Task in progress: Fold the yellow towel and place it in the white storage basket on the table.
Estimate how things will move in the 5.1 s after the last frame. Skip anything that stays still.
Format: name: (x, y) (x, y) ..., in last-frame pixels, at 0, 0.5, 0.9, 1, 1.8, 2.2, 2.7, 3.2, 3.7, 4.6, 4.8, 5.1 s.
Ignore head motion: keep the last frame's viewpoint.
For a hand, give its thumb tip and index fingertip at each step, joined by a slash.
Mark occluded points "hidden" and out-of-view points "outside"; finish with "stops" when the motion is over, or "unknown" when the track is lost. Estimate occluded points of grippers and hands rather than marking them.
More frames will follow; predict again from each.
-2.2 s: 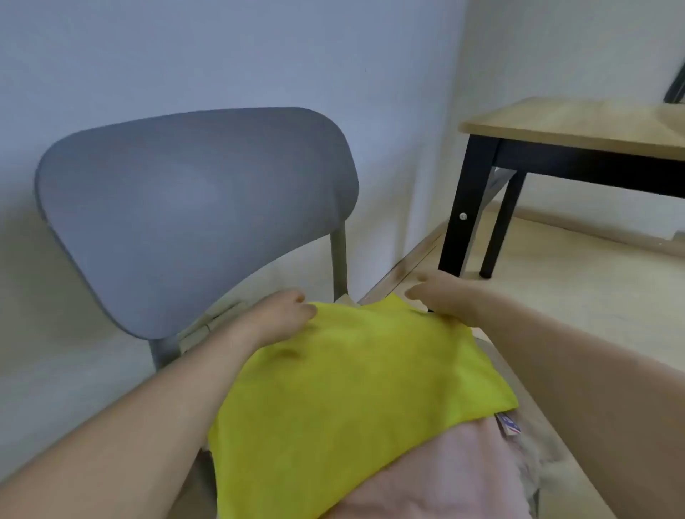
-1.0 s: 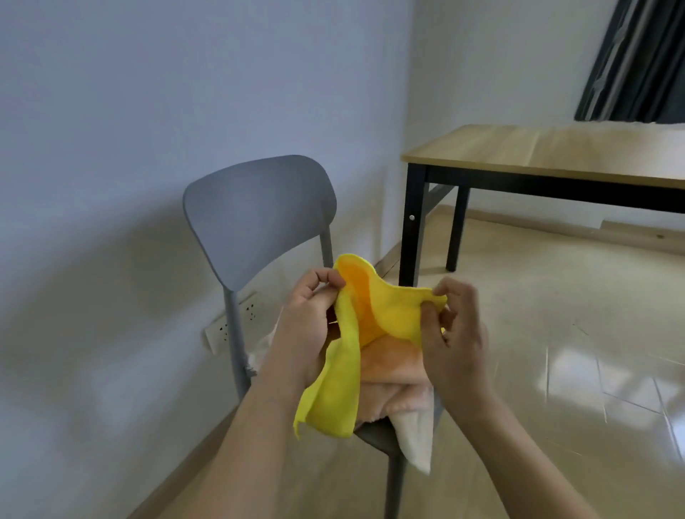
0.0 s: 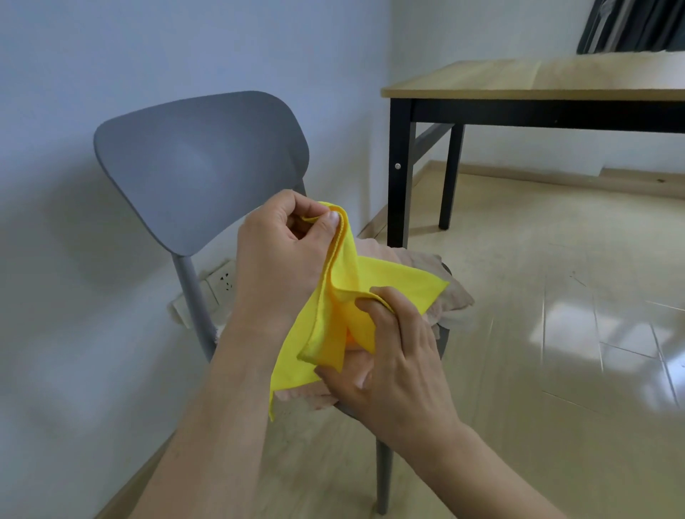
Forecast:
yellow towel: (342, 305) (346, 301) (322, 310) (328, 308) (467, 328) (551, 405) (622, 485) (357, 432) (331, 74) (343, 316) stops
left hand: (335, 205)/(330, 214) (339, 208)/(338, 217) (301, 213)/(312, 213) (291, 213)/(303, 211) (308, 197)/(309, 199) (374, 195)/(353, 198) (325, 260)/(290, 289) (239, 165)/(210, 166) outside (279, 300)/(277, 293) (285, 290)/(289, 285) (281, 284)/(286, 282)
right hand: (318, 364)/(363, 301) (323, 361)/(356, 304) (377, 315)/(372, 295) (395, 308)/(386, 291) (510, 177)/(504, 248) (571, 179)/(576, 177) (595, 181)/(579, 139) (470, 224)/(461, 215) outside (380, 252)/(377, 251) (371, 255)/(367, 254) (381, 253)/(369, 251)

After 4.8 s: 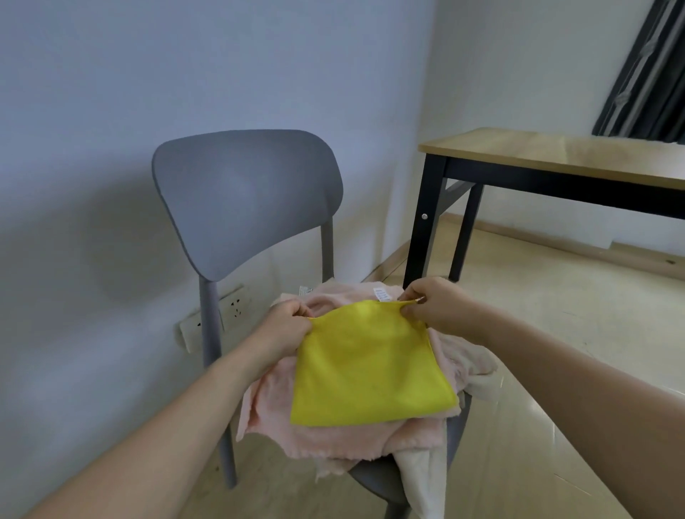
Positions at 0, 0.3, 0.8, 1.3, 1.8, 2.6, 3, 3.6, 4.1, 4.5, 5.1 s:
yellow towel: (369, 366) (370, 366) (374, 375) (398, 277) (444, 311) (363, 354) (359, 346) (383, 341) (383, 332) (382, 344) (382, 345)
left hand: (308, 331)/(314, 326) (305, 324)/(310, 322) (316, 318)/(330, 320) (286, 245)/(316, 242) (382, 313)/(361, 290) (314, 360)/(318, 349) (287, 373)/(326, 349) (348, 340)/(351, 339) (354, 295)/(354, 301) (348, 297)/(336, 304) (355, 299)/(345, 294)
right hand: (402, 306)/(396, 303) (413, 306)/(400, 301) (428, 315)/(420, 319) (487, 225)/(467, 223) (532, 209)/(497, 218) (361, 272)/(370, 267) (364, 367)/(369, 370) (408, 395)/(399, 395) (392, 343)/(405, 339) (427, 329)/(413, 351) (412, 323)/(412, 332)

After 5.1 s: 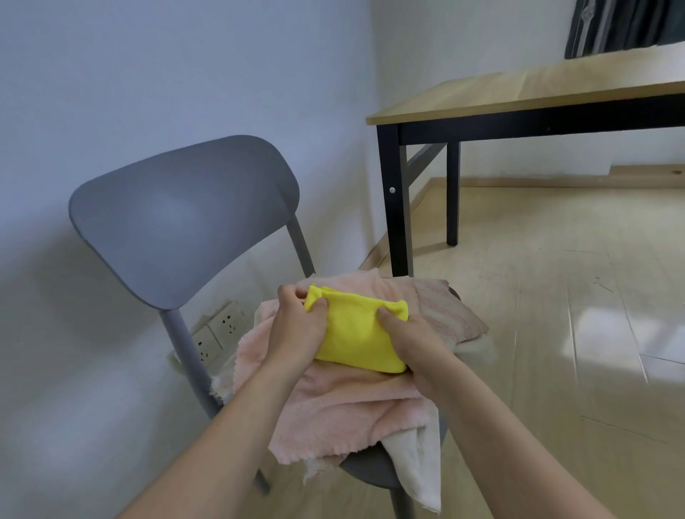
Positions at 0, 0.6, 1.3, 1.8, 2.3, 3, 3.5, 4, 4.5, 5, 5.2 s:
yellow towel: (356, 332) (367, 321) (371, 231) outside outside outside outside outside outside outside outside
left hand: (318, 293)/(308, 290) (335, 266)/(341, 278) (332, 178)/(332, 191) outside outside outside outside outside outside outside outside
right hand: (380, 303)/(388, 311) (408, 257)/(408, 274) (401, 157)/(400, 181) outside outside outside outside outside outside outside outside

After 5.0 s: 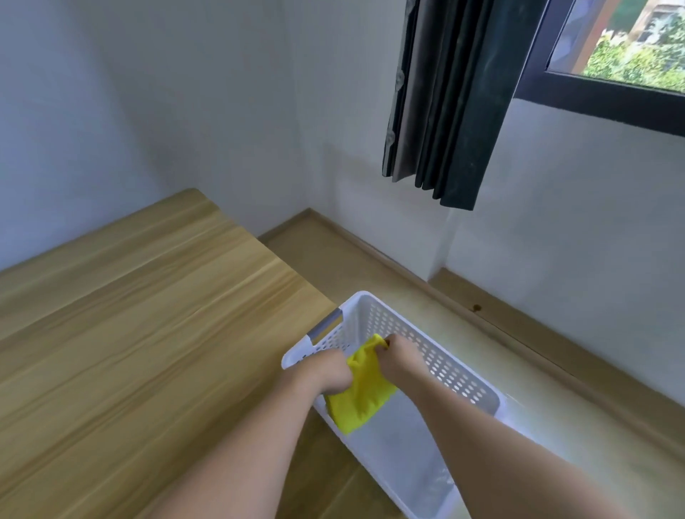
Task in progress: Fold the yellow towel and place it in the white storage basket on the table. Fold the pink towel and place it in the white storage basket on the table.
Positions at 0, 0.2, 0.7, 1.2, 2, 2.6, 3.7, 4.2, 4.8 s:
yellow towel: (364, 387) (355, 387) (355, 371) (354, 374) (376, 363) (376, 363) (376, 363) hidden hidden
left hand: (335, 375)/(336, 382) (328, 372)/(333, 377) (338, 369)/(339, 367) (336, 369)/(338, 371) (133, 393)/(145, 347) outside outside outside outside
right hand: (381, 344)/(383, 351) (374, 347)/(371, 353) (367, 341)/(366, 343) (376, 349)/(373, 345) (215, 408)/(236, 364) outside outside outside outside

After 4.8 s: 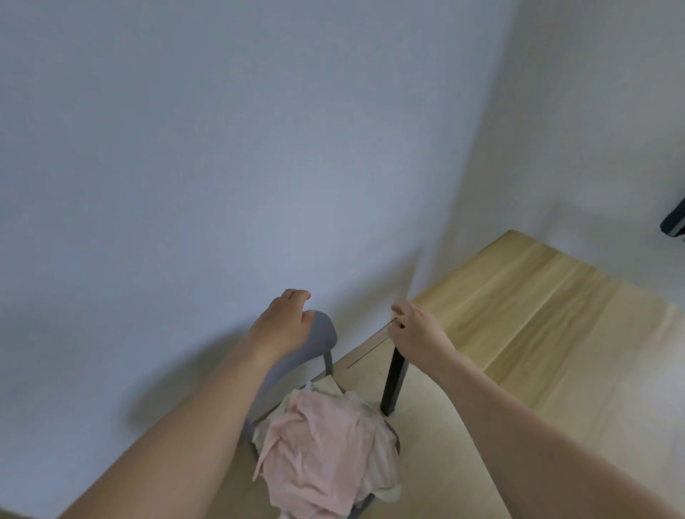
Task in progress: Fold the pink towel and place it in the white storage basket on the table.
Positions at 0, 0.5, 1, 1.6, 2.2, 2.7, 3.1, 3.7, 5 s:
pink towel: (316, 449) (316, 449) (312, 456) (307, 461) (293, 516) outside outside outside outside
left hand: (308, 307)/(307, 293) (293, 368)/(299, 369) (302, 396)/(305, 398) (302, 398)/(302, 401) (287, 504)/(283, 513) outside/(306, 509) outside (293, 504)/(291, 512) outside
right hand: (393, 322)/(392, 303) (334, 383)/(337, 374) (326, 406)/(330, 412) (336, 415)/(338, 415) (364, 481)/(356, 483) (356, 501)/(349, 509) (358, 489)/(350, 501) (351, 517)/outside (349, 513)/outside

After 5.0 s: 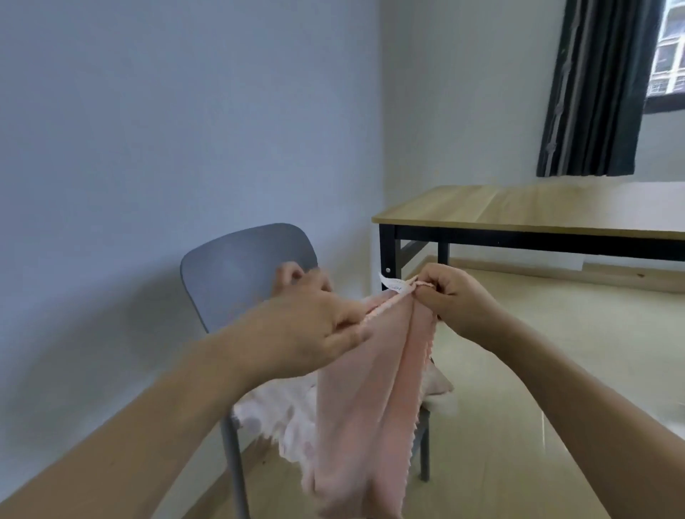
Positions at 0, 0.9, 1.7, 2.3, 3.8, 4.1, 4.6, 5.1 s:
pink towel: (372, 401) (371, 352) (331, 273) (343, 410) (339, 366) (343, 398) (344, 415) (345, 406)
left hand: (373, 318)/(347, 334) (285, 207)/(258, 232) (271, 204)/(280, 206) (313, 455)/(318, 448) (310, 319)/(298, 323) (310, 420)/(309, 421) (312, 407)/(300, 414) (309, 384)/(305, 395)
right hand: (415, 285)/(425, 301) (414, 208)/(428, 223) (369, 182)/(361, 192) (393, 416)/(391, 421) (384, 317)/(387, 336) (387, 406)/(385, 401) (376, 391)/(377, 399) (378, 379)/(377, 390)

